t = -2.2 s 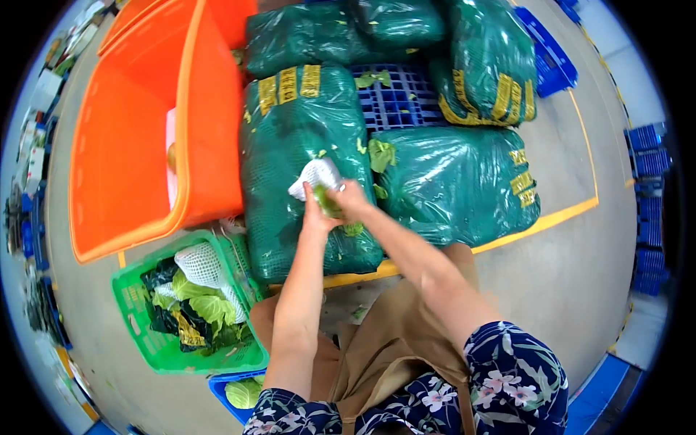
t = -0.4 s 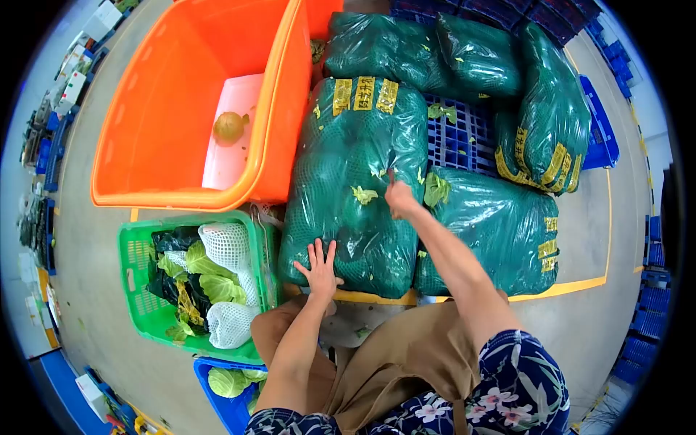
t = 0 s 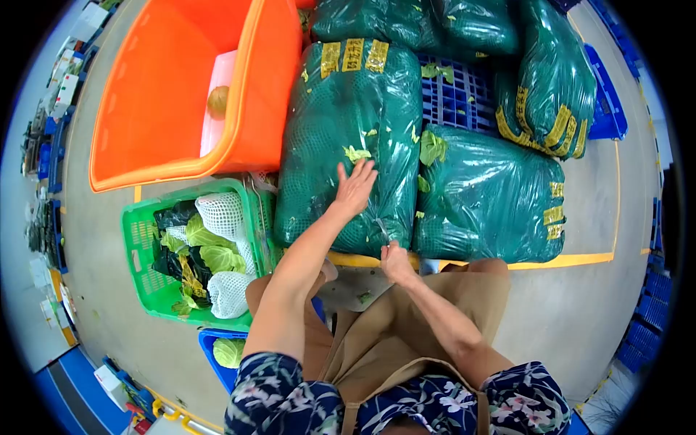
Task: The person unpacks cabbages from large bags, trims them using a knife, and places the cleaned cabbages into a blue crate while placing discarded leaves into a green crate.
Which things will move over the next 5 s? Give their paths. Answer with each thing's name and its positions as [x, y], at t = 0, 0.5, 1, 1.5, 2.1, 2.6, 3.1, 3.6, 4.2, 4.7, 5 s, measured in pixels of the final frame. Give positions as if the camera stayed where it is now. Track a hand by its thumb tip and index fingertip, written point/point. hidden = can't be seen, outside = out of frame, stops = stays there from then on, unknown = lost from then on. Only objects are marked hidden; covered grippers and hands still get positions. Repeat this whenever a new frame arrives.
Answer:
curved knife: [386, 237] [376, 138] [373, 115] [405, 191] [369, 139] [362, 139] [393, 169] [410, 170] [414, 210] [417, 216] [422, 211]
green cabbage: hidden hidden hidden [344, 171] [341, 168] [349, 165] [346, 179] [353, 178] [385, 222] [392, 233] [398, 222]
white foam net sleeve: hidden hidden hidden [344, 170] [341, 166] [349, 166] [348, 181] [354, 174] [386, 217] [396, 219] [391, 217]
left hand: [359, 190]/[370, 174] [354, 198]/[354, 195] [347, 204]/[350, 203] [304, 250]/[302, 250] [342, 178]/[340, 179] [342, 146]/[335, 161] [341, 160]/[337, 160] [364, 176]/[349, 168] [383, 246]/[376, 200] [381, 204]/[380, 196] [389, 182]/[391, 182]
right hand: [383, 246]/[390, 248] [380, 150]/[386, 158] [377, 135]/[376, 133] [406, 209]/[413, 204] [360, 157]/[366, 160] [359, 157]/[361, 158] [376, 175]/[371, 161] [393, 175]/[384, 173] [394, 226]/[401, 213] [396, 234]/[409, 217] [410, 217]/[417, 208]

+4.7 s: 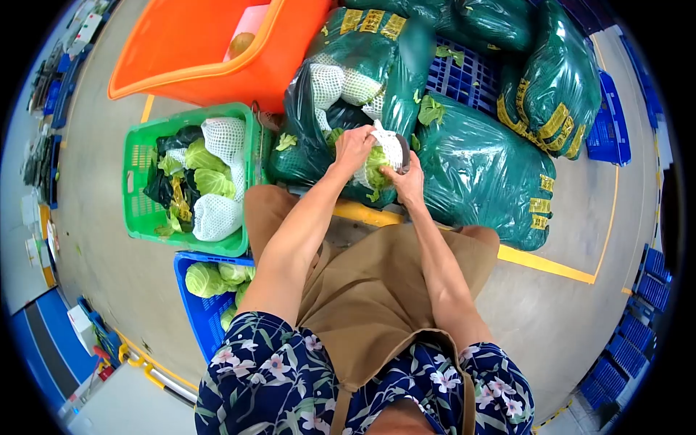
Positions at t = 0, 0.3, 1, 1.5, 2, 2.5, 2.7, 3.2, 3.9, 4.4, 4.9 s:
curved knife: [405, 156] [410, 152] [403, 147] [406, 154] [398, 156] [411, 148] [414, 166] [406, 140] [396, 136] [405, 158] [373, 122]
green cabbage: [380, 160] [387, 156] [376, 150] [383, 147] [384, 148] [392, 144] [394, 145] [382, 144] [371, 143] [372, 139] [364, 158]
white foam net sleeve: [385, 148] [381, 150] [382, 141] [379, 140] [384, 144] [389, 141] [392, 141] [392, 137] [374, 135] [386, 145] [354, 164]
left hand: [373, 136]/[373, 131] [385, 126]/[386, 127] [373, 143]/[368, 114] [393, 171]/[385, 134] [392, 173]/[382, 121] [396, 166]/[391, 119] [396, 166]/[393, 121] [374, 169]/[368, 124] [376, 171]/[377, 159] [380, 143]/[352, 118] [369, 180]/[345, 142]
right hand: [383, 167]/[398, 156] [399, 154]/[406, 151] [396, 151]/[398, 159] [407, 169]/[414, 157] [405, 178]/[409, 174] [414, 164]/[418, 159] [416, 174]/[420, 170] [415, 158]/[416, 154] [377, 151]/[382, 141] [395, 159]/[397, 155] [367, 136]/[376, 132]

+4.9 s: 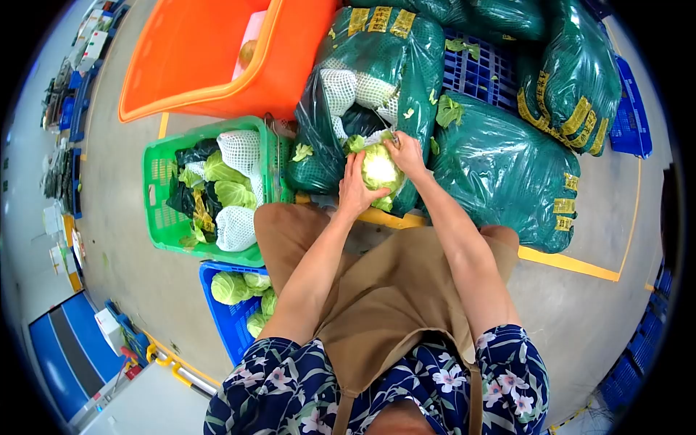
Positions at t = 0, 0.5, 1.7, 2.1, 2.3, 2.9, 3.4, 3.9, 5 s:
curved knife: [388, 129] [395, 141] [395, 177] [410, 156] [404, 129] [425, 132] [160, 233] [148, 223] [417, 114]
green cabbage: [380, 170] [376, 175] [371, 169] [359, 163] [348, 149] [281, 165] [178, 268] [215, 318] hidden
bunch of outer cabbage leaves: hidden hidden hidden [381, 142] [372, 152] [379, 141] [259, 200] [207, 187] [228, 190]
left hand: [386, 192]/[360, 153] [381, 200]/[355, 156] [378, 196]/[358, 150] [354, 170]/[346, 151] [332, 161]/[343, 145] [253, 195]/[287, 150] [173, 272]/[167, 249] [207, 324]/[203, 304] [355, 112]/[358, 110]
right hand: [383, 144]/[392, 139] [380, 149]/[385, 147] [385, 170]/[393, 173] [394, 157]/[394, 161] [378, 139]/[379, 138] [378, 145]/[392, 149] [183, 267]/[188, 253] [158, 249]/[161, 239] [395, 126]/[393, 123]

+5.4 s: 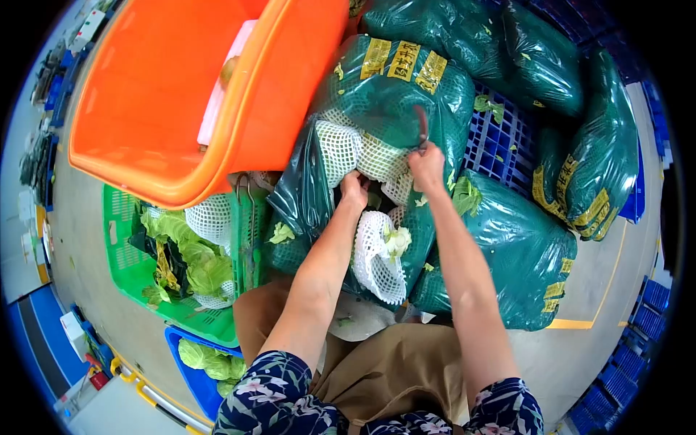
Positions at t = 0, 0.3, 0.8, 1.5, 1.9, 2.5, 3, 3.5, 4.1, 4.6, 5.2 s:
curved knife: [422, 130] [409, 124] [448, 157] [421, 296] [423, 297] [426, 293] [436, 281] [407, 248] [348, 317] [387, 225] [379, 258]
large green plastic bag of cabbages: [375, 163] [373, 160] [372, 177] stops
green cabbage: [382, 158] [381, 159] [388, 163] [373, 294] [380, 301] [367, 294] [370, 282] [344, 305] [324, 310] [318, 305] [316, 310]
white foam net sleeve: [382, 158] [381, 159] [389, 163] [368, 291] [385, 293] [380, 284] [396, 273] [364, 241] [334, 285] [372, 229] [389, 233]
left hand: [355, 166]/[363, 162] [353, 165]/[363, 159] [351, 171]/[361, 156] [360, 299]/[351, 292] [401, 300]/[395, 292] [354, 313]/[348, 298] [378, 305]/[352, 249] [333, 330]/[318, 269] [337, 309]/[302, 251] [315, 329]/[288, 271] [322, 326]/[297, 279]
right hand: [414, 153]/[417, 147] [404, 146]/[407, 143] [433, 182]/[427, 149] [395, 310]/[402, 290] [394, 312]/[404, 294] [395, 302]/[397, 290] [408, 297]/[413, 285] [394, 256]/[401, 246] [351, 318]/[360, 296] [374, 228]/[386, 221] [404, 278]/[408, 267]

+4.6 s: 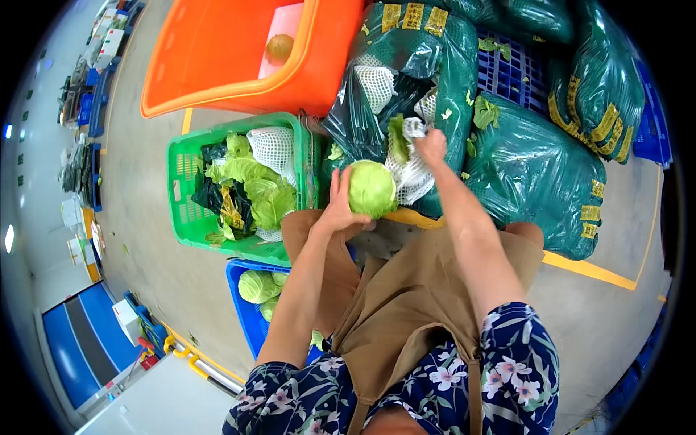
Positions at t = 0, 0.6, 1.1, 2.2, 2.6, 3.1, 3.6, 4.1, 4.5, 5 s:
curved knife: [421, 133] [417, 152] [412, 173] [402, 163] [408, 153] [407, 145] [419, 163] [469, 168] [402, 219] [300, 288]
green cabbage: [371, 189] [368, 200] [376, 178] [384, 172] [382, 170] [370, 177] [380, 176] [415, 182] [403, 188] [284, 298]
white foam net sleeve: [411, 141] [414, 118] stops
left hand: [369, 217]/[344, 164] [376, 216]/[352, 180] [377, 210]/[353, 164] [397, 190]/[371, 147] [395, 181]/[371, 142] [380, 198]/[352, 158] [362, 172]/[340, 152] [401, 209]/[377, 169] [313, 258]/[297, 223] [264, 324]/[271, 302]
right hand: [411, 134]/[420, 130] [435, 150]/[438, 147] [412, 191]/[409, 178] [413, 179]/[415, 177] [414, 172]/[413, 174] [419, 163]/[418, 162] [405, 171]/[407, 159] [454, 165]/[438, 157] [422, 181]/[399, 171] [290, 298]/[301, 290]

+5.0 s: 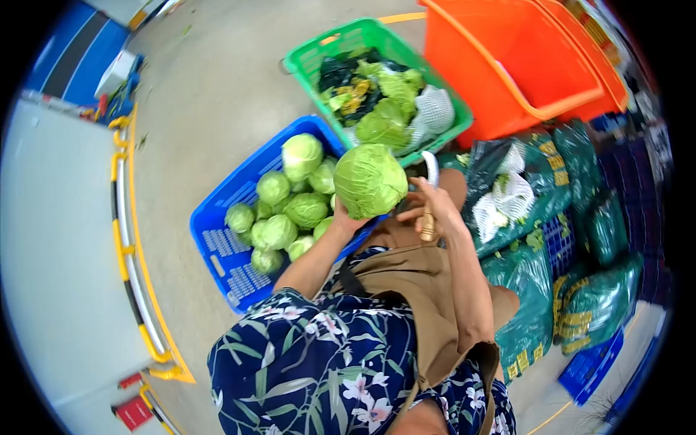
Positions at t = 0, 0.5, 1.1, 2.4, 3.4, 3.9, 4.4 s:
curved knife: [431, 185] [528, 229] [536, 186] [525, 170] [514, 230] [511, 231] [517, 226]
green cabbage: [370, 181] [281, 198] stops
green cabbage: [511, 159] [511, 159] [511, 159] [507, 159] [508, 204] [511, 206] [488, 209]
white foam net sleeve: [511, 159] [511, 159] [511, 159] [507, 159] [508, 200] [511, 203] [488, 213]
left hand: [339, 175]/[369, 169] [302, 201]/[311, 202] [496, 174]/[498, 177] [510, 146]/[499, 143] [503, 196]/[496, 181] [503, 192]/[501, 181] [462, 193]/[460, 190]
right hand: [426, 180]/[414, 187] [525, 222]/[522, 215] [523, 178]/[525, 175] [511, 171]/[509, 168] [504, 223]/[507, 216] [509, 218]/[510, 213] [512, 217]/[510, 215]

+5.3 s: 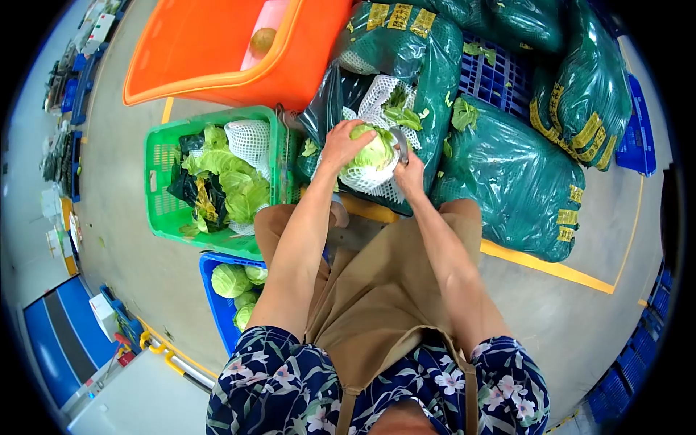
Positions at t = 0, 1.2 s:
curved knife: [401, 147] [392, 172]
white foam net sleeve: [371, 170] [396, 155]
left hand: [374, 135]/[360, 124] [362, 127]/[350, 126]
right hand: [396, 157]/[397, 147] [393, 180]/[398, 176]

